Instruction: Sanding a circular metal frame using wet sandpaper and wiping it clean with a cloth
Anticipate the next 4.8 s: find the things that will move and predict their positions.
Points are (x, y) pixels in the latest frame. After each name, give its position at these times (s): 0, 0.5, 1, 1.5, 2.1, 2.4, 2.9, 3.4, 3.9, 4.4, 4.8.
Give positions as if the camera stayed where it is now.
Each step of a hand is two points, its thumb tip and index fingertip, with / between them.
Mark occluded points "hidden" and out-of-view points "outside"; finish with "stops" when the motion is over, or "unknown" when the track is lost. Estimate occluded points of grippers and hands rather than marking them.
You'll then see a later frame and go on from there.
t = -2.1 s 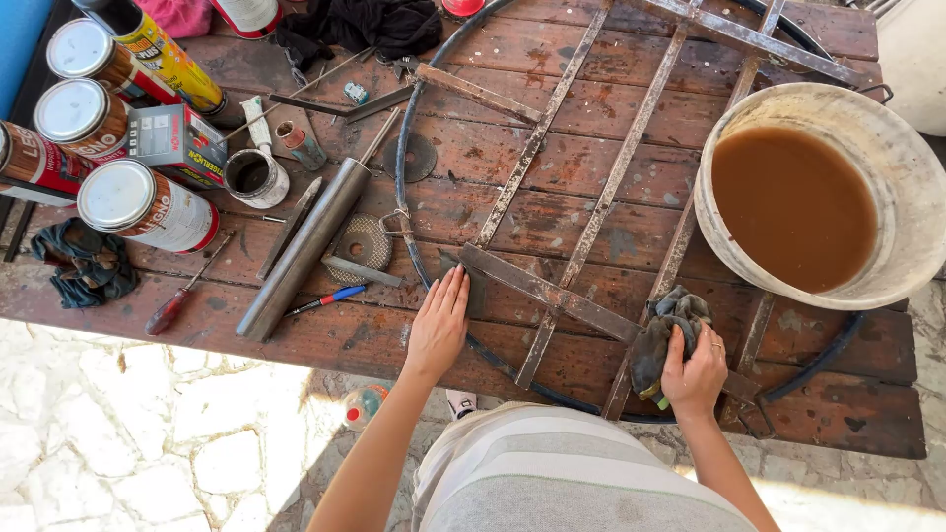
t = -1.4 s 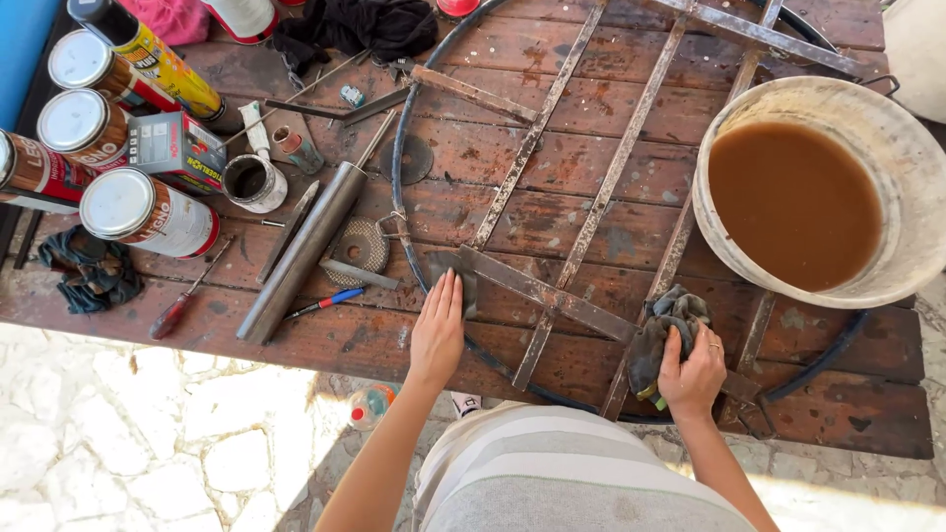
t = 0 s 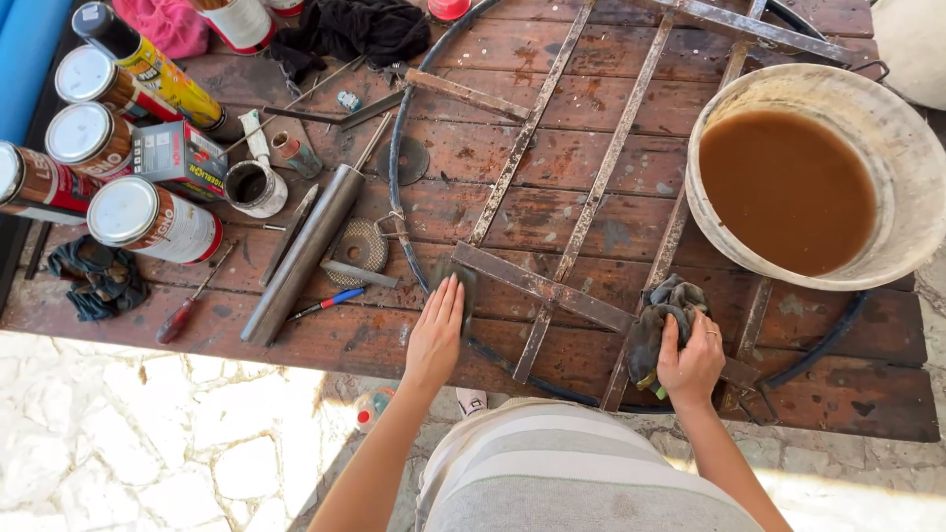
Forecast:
dark sandpaper sheet: (454, 293) (453, 296) (455, 295) (454, 300) (456, 294) (453, 293) (451, 309) (451, 293) (452, 300) (435, 326) (408, 320)
left hand: (450, 321)/(461, 286) (457, 323)/(461, 283) (445, 332)/(464, 289) (444, 339)/(463, 296) (453, 328)/(468, 284) (450, 325)/(462, 284) (444, 355)/(458, 304) (443, 332)/(459, 285) (445, 341)/(460, 294) (434, 363)/(444, 318) (390, 315)/(403, 305)

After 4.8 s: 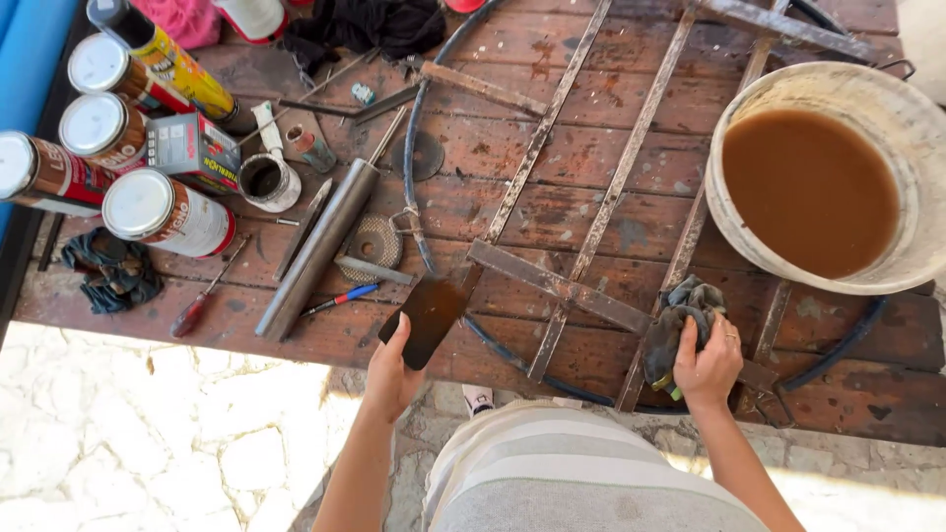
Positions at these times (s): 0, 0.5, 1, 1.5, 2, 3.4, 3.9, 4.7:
dark sandpaper sheet: (424, 319) (754, 148) (770, 191) (857, 177) (753, 181) (470, 295) (467, 301) (472, 286)
dirty grey cloth: (681, 327) (691, 324) (714, 325) (707, 321) (699, 327) (684, 325) stops
left hand: (407, 315)/(418, 305) (753, 163)/(762, 143) (763, 212)/(769, 169) (897, 152)/(847, 176) (747, 164)/(751, 171) (461, 328)/(478, 291) (457, 333)/(474, 295) (465, 318)/(481, 281)

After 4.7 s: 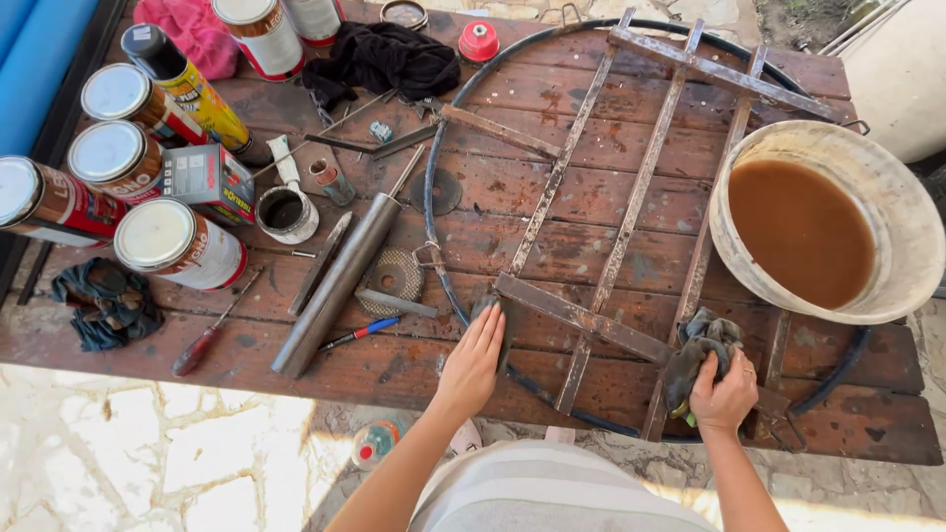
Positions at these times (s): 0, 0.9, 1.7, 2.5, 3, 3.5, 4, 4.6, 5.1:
dark sandpaper sheet: (495, 322) (488, 346) (499, 322) (482, 323) (488, 310) (492, 344) (501, 322) (494, 323) (489, 337)
left hand: (488, 355)/(504, 317) (479, 390)/(494, 340) (494, 354)/(500, 308) (477, 323)/(473, 329) (496, 313)/(487, 301) (489, 376)/(504, 337) (497, 344)/(503, 308) (491, 353)/(500, 309) (483, 371)/(496, 329)

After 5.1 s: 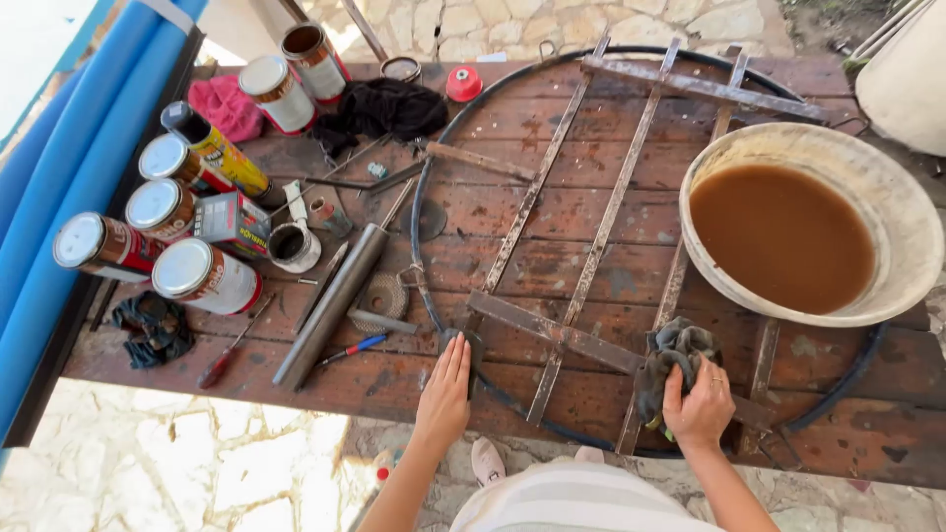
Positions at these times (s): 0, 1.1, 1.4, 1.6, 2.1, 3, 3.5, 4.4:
dark sandpaper sheet: (463, 352) (462, 332) (457, 338) (466, 349) (460, 334) (458, 338) (388, 417) (359, 409)
dirty grey cloth: (674, 366) (672, 365) (671, 366) (672, 365) (670, 367) (674, 366) (577, 329) (459, 333)
left hand: (458, 384)/(468, 344) (483, 354)/(468, 322) (477, 361)/(456, 330) (490, 369)/(471, 335) (492, 345)/(465, 318) (483, 357)/(462, 325) (369, 417)/(397, 428) (326, 410)/(365, 385)
right hand: (678, 367)/(697, 354) (673, 366)/(690, 355) (673, 367)/(689, 356) (679, 367)/(693, 357) (676, 365)/(690, 355) (682, 364)/(699, 355) (581, 357)/(589, 332) (444, 384)/(448, 350)

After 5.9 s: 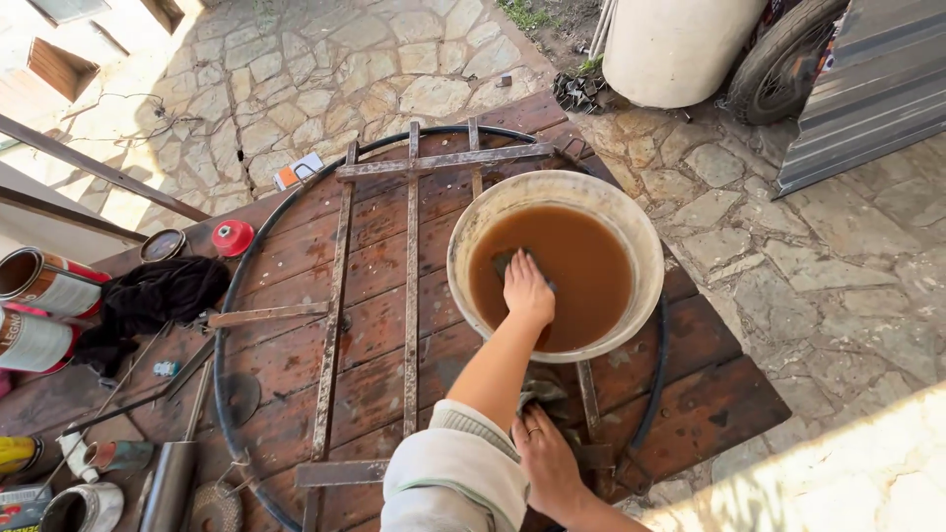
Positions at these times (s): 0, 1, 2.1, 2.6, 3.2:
dark sandpaper sheet: (517, 267) (492, 321) outside outside outside
dirty grey cloth: (544, 406) (530, 425) (527, 428) (532, 424) (532, 420)
left hand: (549, 282)/(527, 253) (475, 340)/(473, 303) outside/(321, 521) outside outside
right hand: (526, 466)/(512, 415) (505, 443)/(515, 409) (505, 428)/(529, 399) (512, 421)/(539, 396) (513, 417)/(541, 394)

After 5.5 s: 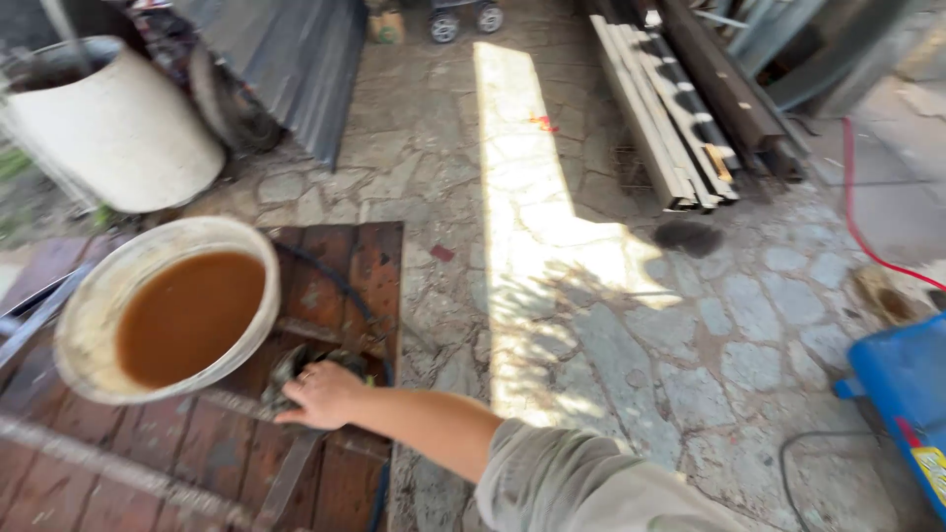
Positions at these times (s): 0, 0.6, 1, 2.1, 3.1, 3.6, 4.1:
left hand: (361, 513)/(327, 491) outside outside outside outside outside outside
right hand: (273, 424)/(296, 398) (292, 415)/(300, 381) (293, 415)/(299, 384) (300, 421)/(297, 390) (299, 425)/(297, 390) (299, 426)/(297, 390) (296, 419)/(300, 386)

